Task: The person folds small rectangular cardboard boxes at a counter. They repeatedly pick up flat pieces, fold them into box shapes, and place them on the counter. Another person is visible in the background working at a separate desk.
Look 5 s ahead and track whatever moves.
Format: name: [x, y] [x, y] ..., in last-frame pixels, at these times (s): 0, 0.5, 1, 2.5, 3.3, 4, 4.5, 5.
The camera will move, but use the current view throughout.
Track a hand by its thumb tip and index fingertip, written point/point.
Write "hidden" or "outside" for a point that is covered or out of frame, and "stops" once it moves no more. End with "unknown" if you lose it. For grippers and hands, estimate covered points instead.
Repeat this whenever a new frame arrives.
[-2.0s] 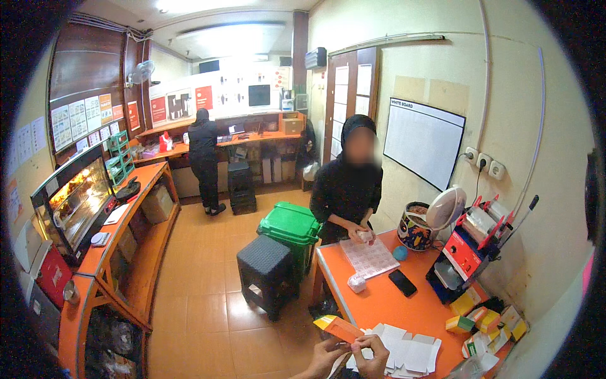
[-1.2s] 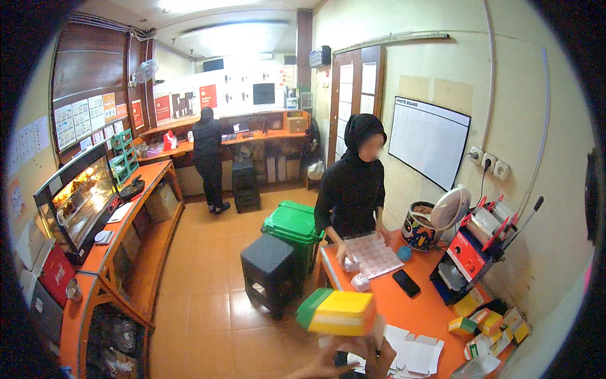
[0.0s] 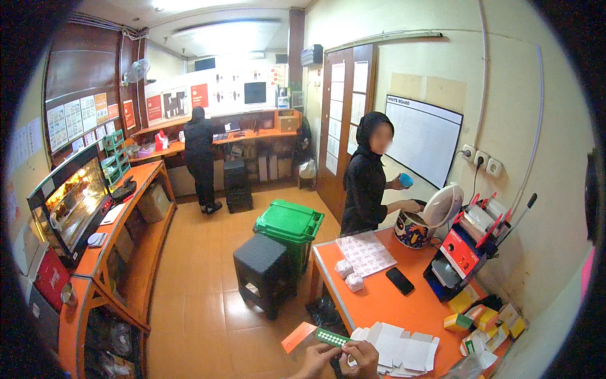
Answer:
printed orange, yellow and green cardboard box: [320, 341] [322, 334] [335, 337] [333, 340] [334, 328] [311, 340] [317, 333] [316, 344]
left hand: [338, 351]/[338, 351] [334, 340]/[336, 336] [343, 341]/[343, 335] [341, 347]/[339, 343] [317, 322]/[316, 319] [336, 353]/[337, 347] [340, 355]/[342, 347] [339, 357]/[341, 348]
right hand: [341, 355]/[343, 347] [344, 353]/[350, 336] [355, 345]/[355, 342] [345, 350]/[352, 344] [359, 342]/[362, 335] [353, 346]/[357, 344] [350, 346]/[356, 341] [349, 341]/[352, 341]

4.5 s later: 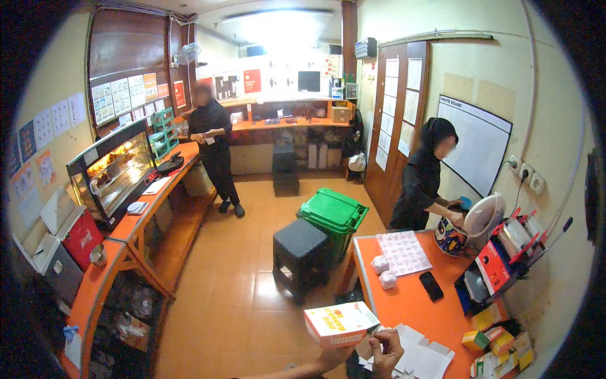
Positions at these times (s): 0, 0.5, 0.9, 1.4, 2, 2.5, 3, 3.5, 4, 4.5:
printed orange, yellow and green cardboard box: [341, 323] [337, 334] [360, 331] [368, 334] [357, 354] [345, 346] [349, 338] [381, 357] [363, 350] [353, 336]
left hand: [357, 350]/[361, 342] [356, 352]/[360, 343] [358, 354]/[367, 341] [361, 349]/[364, 336] [361, 360]/[365, 349] [364, 360]/[368, 351] [368, 344]/[371, 340] [352, 377]/[366, 367] [363, 338]/[363, 330] [345, 311]/[345, 303]
right hand: [369, 341]/[376, 338] [370, 336]/[372, 337] [365, 344]/[380, 328] [398, 338]/[398, 338] [392, 344]/[396, 334] [380, 347]/[388, 336] [369, 352]/[377, 346] [396, 342]/[397, 331] [375, 343]/[380, 334] [366, 344]/[365, 343]

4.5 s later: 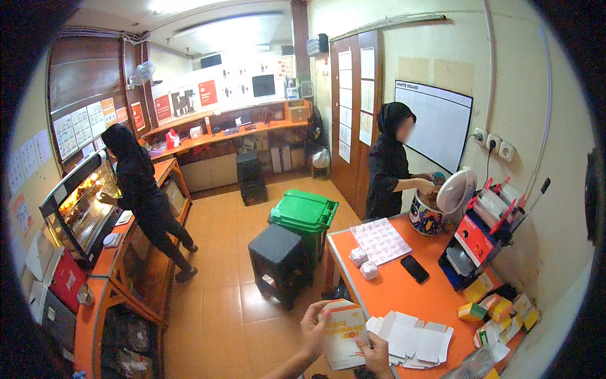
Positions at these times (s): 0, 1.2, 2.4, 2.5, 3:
flat white cardboard box blank: [413, 338] [427, 335] [410, 347] [409, 348] [416, 348]
left hand: [330, 311]/[329, 303] [340, 346]/[347, 331] [346, 339]/[349, 331] [343, 339]/[345, 331] [345, 332]/[339, 325]
right hand: [359, 339]/[359, 337] [400, 324]/[414, 314] [374, 341]/[376, 325] [375, 341]/[376, 325] [370, 337]/[367, 323]

